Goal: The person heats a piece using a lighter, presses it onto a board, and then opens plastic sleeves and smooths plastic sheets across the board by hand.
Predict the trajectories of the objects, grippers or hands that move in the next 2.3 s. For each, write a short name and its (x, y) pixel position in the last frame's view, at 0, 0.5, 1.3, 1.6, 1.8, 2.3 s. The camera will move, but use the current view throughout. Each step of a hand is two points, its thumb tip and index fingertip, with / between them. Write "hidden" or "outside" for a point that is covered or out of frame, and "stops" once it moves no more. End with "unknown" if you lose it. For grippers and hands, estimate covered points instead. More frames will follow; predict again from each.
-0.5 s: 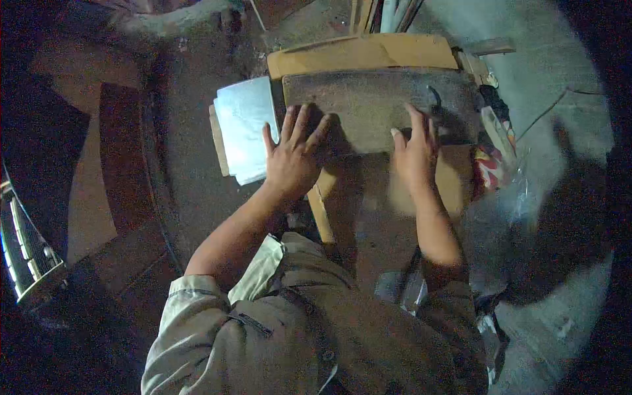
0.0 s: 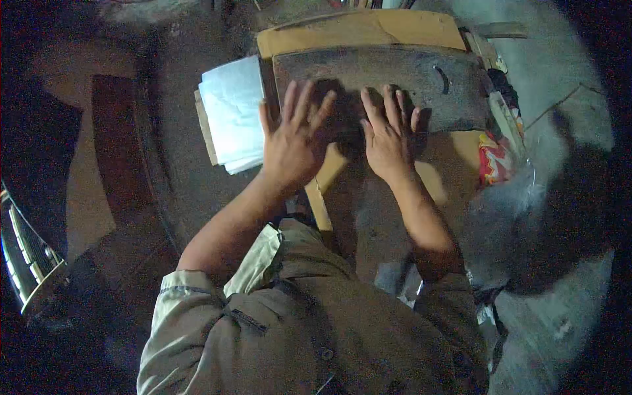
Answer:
left hand: (332, 138)/(333, 95) (331, 186)/(334, 134) (331, 191)/(324, 142) (331, 188)/(324, 141) unknown
right hand: (364, 122)/(367, 93) (363, 153)/(369, 118) unknown

